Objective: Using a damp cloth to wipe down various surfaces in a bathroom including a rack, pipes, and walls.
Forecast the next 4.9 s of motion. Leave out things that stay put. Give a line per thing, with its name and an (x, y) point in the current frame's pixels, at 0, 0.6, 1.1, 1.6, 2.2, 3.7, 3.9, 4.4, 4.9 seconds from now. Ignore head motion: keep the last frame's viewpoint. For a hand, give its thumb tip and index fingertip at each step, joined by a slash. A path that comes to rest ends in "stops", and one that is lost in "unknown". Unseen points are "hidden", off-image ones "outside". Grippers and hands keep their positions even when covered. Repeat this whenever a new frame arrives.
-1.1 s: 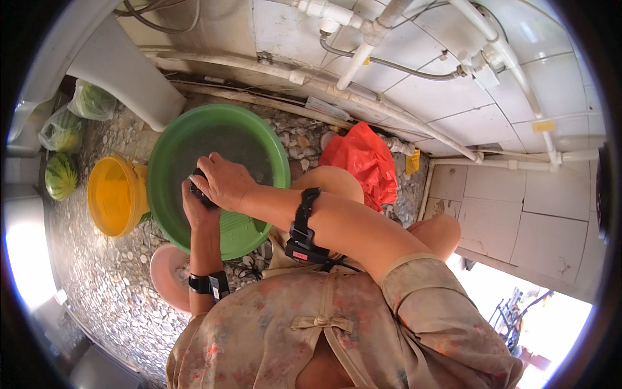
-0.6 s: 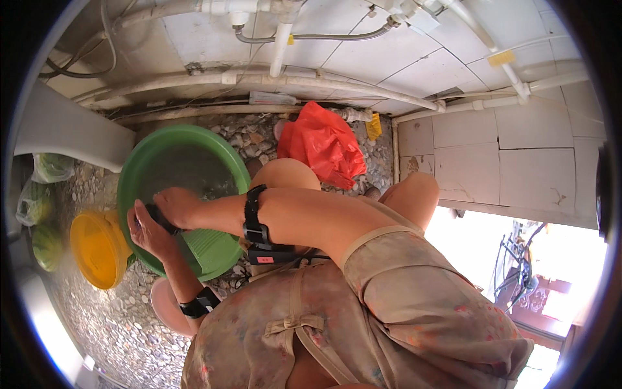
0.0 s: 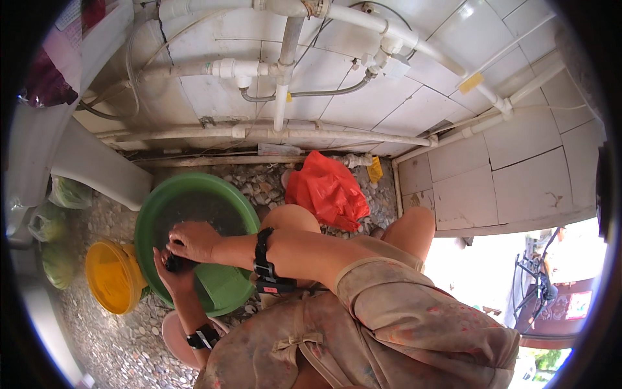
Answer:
dark green and red cloth: (178, 262) (187, 254) (193, 259) (204, 254) hidden (368, 147) (365, 162) (333, 127) (335, 13)
left hand: (155, 251)/(166, 249) (186, 267)/(203, 247) (189, 268)/(204, 251) (220, 245)/(218, 248) (233, 239)/(227, 227) (343, 184)/(315, 138) (389, 179)/(354, 121) (341, 107)/(325, 91) (337, 11)/outside
right hand: (171, 246)/(179, 244) (157, 222)/(161, 241) (168, 245)/(162, 247) (179, 237)/(179, 241) (194, 227)/(198, 229) (387, 118)/(376, 111) (392, 170)/(384, 143) (399, 140)/(400, 117) (425, 87)/(422, 68)

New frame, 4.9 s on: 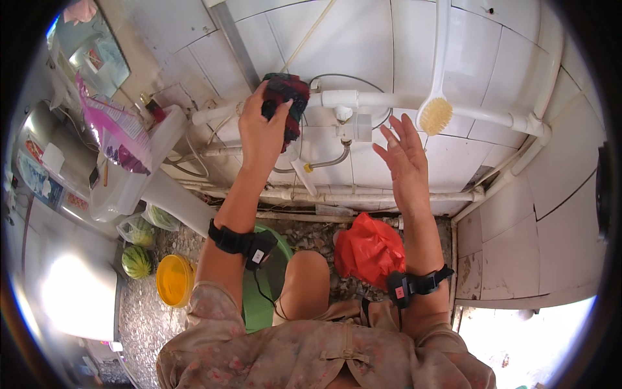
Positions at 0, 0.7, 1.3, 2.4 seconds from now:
dark green and red cloth: (286, 102) (299, 106) (306, 107) (298, 106)
left hand: (285, 101)/(271, 81) (294, 121)/(293, 87) (294, 129)/(310, 95) (287, 123)/(292, 92)
right hand: (392, 139)/(402, 116) (394, 102)/(384, 106) (395, 102)/(384, 107) (396, 104)/(388, 110)

